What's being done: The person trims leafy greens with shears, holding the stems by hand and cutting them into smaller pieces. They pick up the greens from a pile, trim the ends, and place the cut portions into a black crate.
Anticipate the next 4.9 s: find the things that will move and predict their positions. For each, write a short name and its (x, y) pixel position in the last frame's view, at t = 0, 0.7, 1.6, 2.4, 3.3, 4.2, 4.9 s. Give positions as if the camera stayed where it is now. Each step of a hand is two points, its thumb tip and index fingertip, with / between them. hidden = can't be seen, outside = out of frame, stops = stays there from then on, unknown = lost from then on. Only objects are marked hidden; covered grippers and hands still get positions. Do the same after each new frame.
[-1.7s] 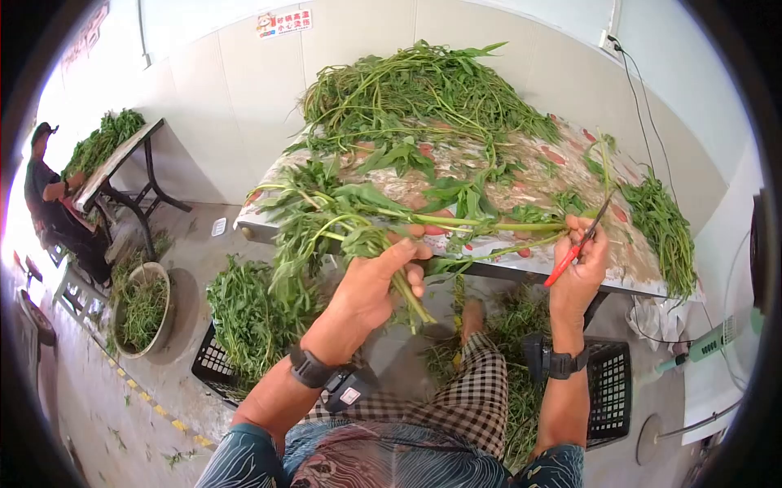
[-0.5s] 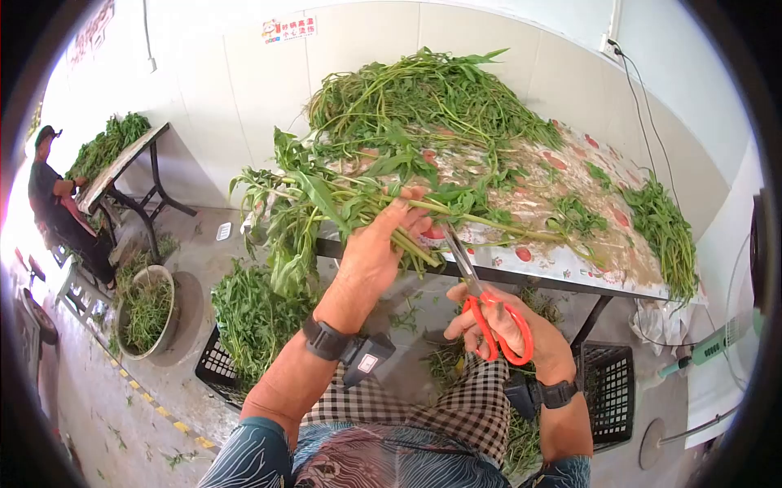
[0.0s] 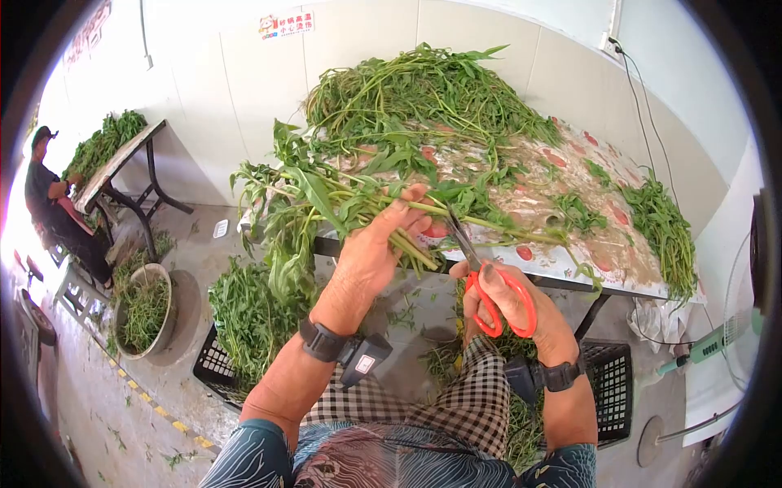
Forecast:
red-handled shears: (481, 276) (487, 304) (553, 221) (623, 237) (514, 347) (491, 357) (486, 354)
bunch of leafy greens: (330, 210) (337, 206) (331, 204) (254, 227) (362, 242) (370, 260) (370, 262)
thick branched green stalk: (477, 221) (481, 225) (496, 228) (524, 194) (436, 246) (437, 271) (437, 285)
left hand: (400, 198)/(418, 192) (402, 205)/(414, 193) (369, 203)/(387, 201) (304, 215)/(316, 213) (421, 248)/(430, 240) (430, 276)/(432, 257) (440, 295)/(440, 276)
right hand: (490, 263)/(460, 281) (480, 294)/(471, 309) (563, 230)/(562, 211) (600, 234)/(614, 218) (522, 356)/(494, 325) (478, 367)/(474, 337) (487, 347)/(468, 335)

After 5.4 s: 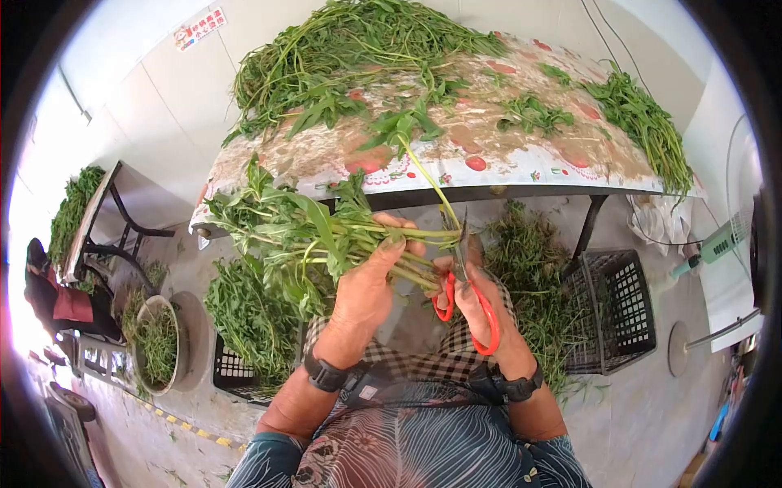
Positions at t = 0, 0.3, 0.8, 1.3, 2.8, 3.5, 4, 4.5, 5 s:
red-handled shears: (464, 283) (465, 284) (462, 295) (476, 280) (475, 299) (486, 274) (480, 276) (493, 257) (499, 195)
bunch of leafy greens: (315, 238) (324, 236) (321, 235) (333, 233) (315, 209) (322, 209) (329, 207) (226, 198) (157, 203)
thick branched green stalk: (397, 232) (402, 235) (401, 227) (409, 235) (378, 233) (384, 240) hidden hidden hidden
left hand: (398, 241)/(395, 226) (405, 243)/(401, 228) (393, 236)/(386, 220) (404, 243)/(400, 226) (378, 239)/(382, 222) (385, 241)/(390, 226) (418, 258)/(424, 233) (296, 265)/(326, 229) (228, 253)/(236, 213)
right hand: (461, 284)/(438, 267) (457, 283)/(442, 269) (455, 302)/(440, 280) (467, 284)/(454, 277) (457, 310)/(457, 287) (464, 291)/(464, 265) (439, 294)/(453, 260) (461, 278)/(478, 238) (495, 212)/(500, 179)

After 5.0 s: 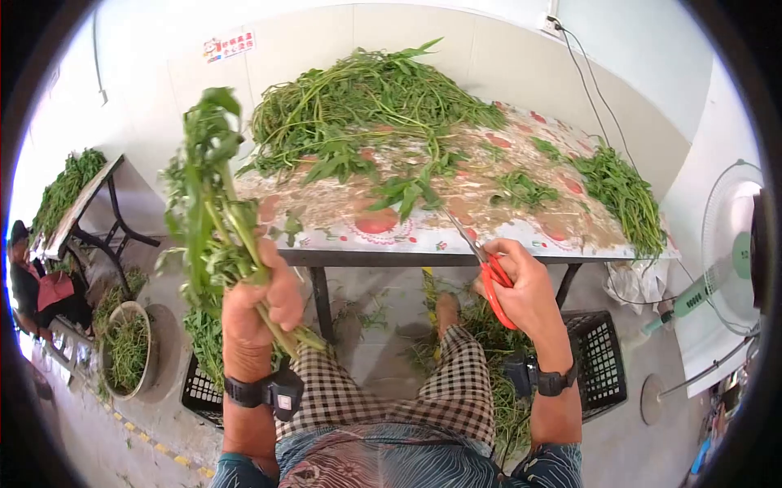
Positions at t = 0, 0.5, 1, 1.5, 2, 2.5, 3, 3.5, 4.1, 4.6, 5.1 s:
red-handled shears: (485, 262) (469, 210) (478, 214) stops
bunch of leafy greens: (226, 232) (263, 230) (301, 237) (313, 239) (479, 58) (619, 186) stops
small clump of leaf scraps: (524, 190) (524, 190) (524, 190) (524, 190) (524, 190) (524, 190) (524, 190) (524, 190) (516, 189) (595, 243) hidden
left hand: (260, 285)/(270, 250) (298, 256)/(306, 238) (355, 236)/(365, 209) (360, 250)/(374, 217) (387, 239)/(379, 211) (405, 225)/(402, 217) (392, 229)/(398, 218) (393, 227)/(397, 216) (392, 227)/(396, 218) (390, 231)/(396, 221) (397, 229)/(396, 221)
right hand: (482, 278)/(489, 250) (488, 213)/(490, 190) (373, 293)/(377, 231) (385, 291)/(383, 265) (570, 124)/(571, 110) (642, 208)/(646, 210) (621, 220)/(620, 220) (551, 193)/(547, 166) (516, 191)/(511, 184) (601, 241)/(597, 231) (542, 391)/(550, 383)

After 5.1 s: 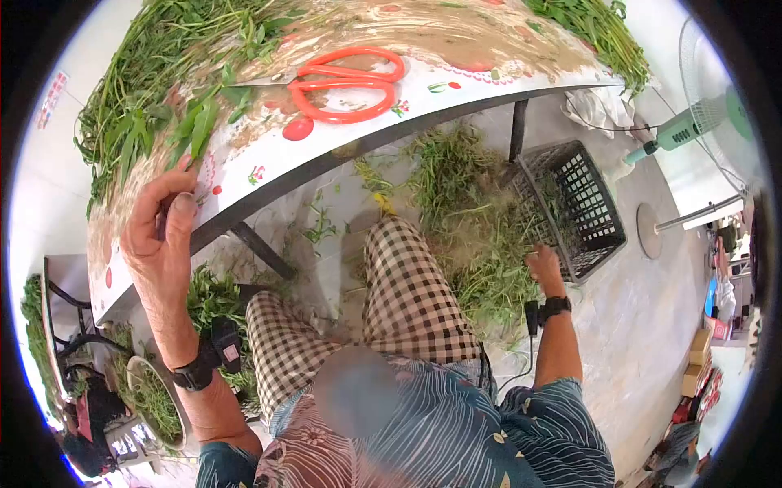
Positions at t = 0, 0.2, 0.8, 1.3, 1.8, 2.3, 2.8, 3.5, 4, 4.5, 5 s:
red-handled shears: (320, 84) (320, 84) (320, 84) (320, 84) (320, 84) (320, 84) (314, 85) (344, 73) (376, 71) (403, 69) (422, 106)
long curved leafy stem: (214, 91) (214, 91) (214, 91) outside (93, 126) (146, 165) (148, 222) (143, 251) (152, 248) (152, 248) (159, 209)
left hand: (185, 195)/(186, 180) (184, 203)/(185, 184) (163, 205)/(158, 190) (161, 208)/(155, 190) (100, 202)/(109, 162) (96, 245)/(92, 213) (92, 260)/(91, 241) (96, 329)/(98, 315) (107, 345)/(104, 333) (119, 306)/(98, 293) (126, 299)/(118, 295)
right hand: (530, 258)/(536, 245) (587, 193)/(589, 184) outside unknown

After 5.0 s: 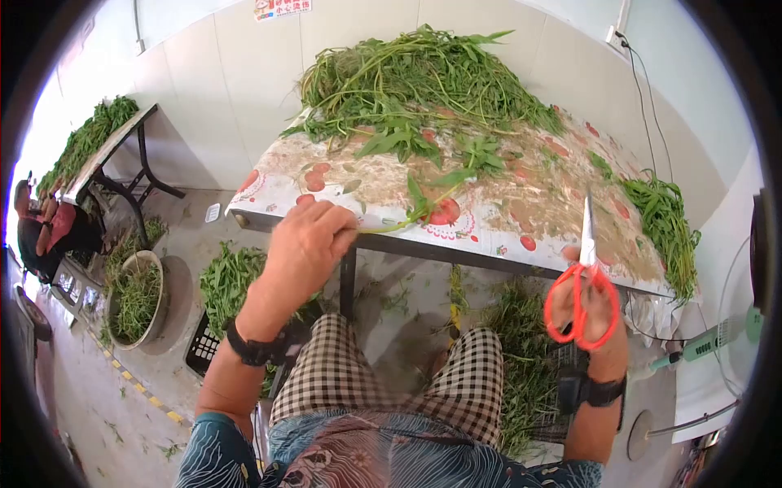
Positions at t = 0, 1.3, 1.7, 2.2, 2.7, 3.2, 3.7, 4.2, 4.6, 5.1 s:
red-handled shears: (585, 271) (463, 310) (474, 308) (528, 340) (516, 347) (515, 346) (566, 326) (513, 136) (427, 96) (474, 81)
long curved leafy stem: (422, 210) (454, 246) (466, 210) hidden hidden hidden (309, 123) (264, 115) (249, 112) (261, 112)
thin leafy sprig: hidden hidden hidden hidden hidden hidden hidden hidden (340, 97) (350, 81)
left hand: (345, 233)/(345, 224) (385, 294)/(391, 284) (392, 299)/(398, 290) (469, 227)/(455, 212) (441, 174)/(444, 184) (425, 164)/(430, 162) (319, 136)/(329, 136) (308, 141)/(325, 142) (314, 145)/(324, 143) (320, 145)/(329, 145)
right hand: (581, 294)/(566, 260) (473, 305)/(448, 297) (470, 319)/(454, 307) (538, 359)/(511, 329) (525, 359)/(503, 340) (527, 357)/(500, 338) (562, 339)/(544, 315) (489, 142)/(490, 118) (429, 97)/(422, 86) (460, 88)/(456, 71)

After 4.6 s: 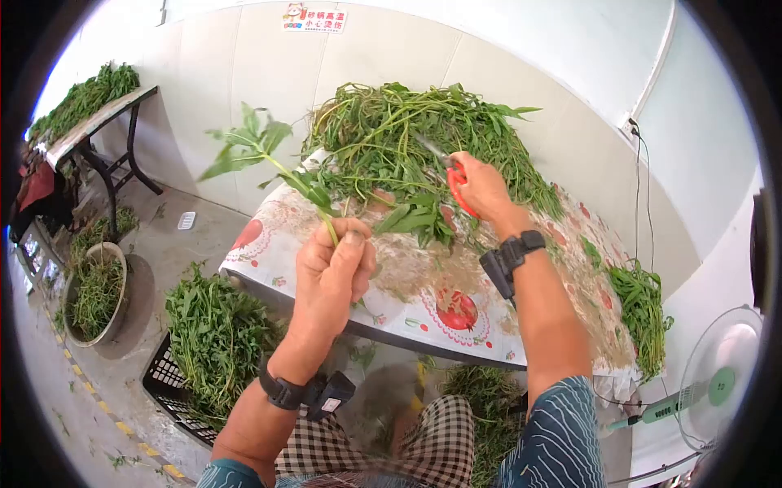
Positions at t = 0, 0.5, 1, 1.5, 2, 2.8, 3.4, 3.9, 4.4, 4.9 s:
red-handled shears: (453, 171) (509, 170) (595, 226) (496, 296) (551, 264) (512, 263) (489, 283) (544, 303) (509, 332) (519, 324)
long curved leafy stem: (279, 166) (294, 171) (313, 174) (441, 211) (341, 208) (319, 278) (352, 205) (301, 239) (300, 249) (303, 255)
thin leafy sprig: (397, 181) (425, 175) (570, 272) (507, 325) (472, 266) (515, 314) (495, 316) (450, 278) (462, 281) (484, 318)
left hand: (355, 233)/(366, 233) (362, 235)/(370, 234) (384, 235)/(391, 248) (456, 261)/(461, 273) (417, 238)/(426, 238) (468, 297)/(473, 299) (462, 279)/(467, 280) (399, 233)/(405, 228) (401, 236)/(409, 227) (433, 257)/(442, 256)
right hand: (461, 178)/(455, 162) (499, 180)/(497, 158) (580, 234)/(579, 209) (482, 312)/(477, 271) (541, 264)/(546, 243) (496, 274)/(498, 243) (476, 303)/(470, 254) (559, 315)/(517, 270) (508, 338)/(484, 331) (515, 334)/(499, 333)

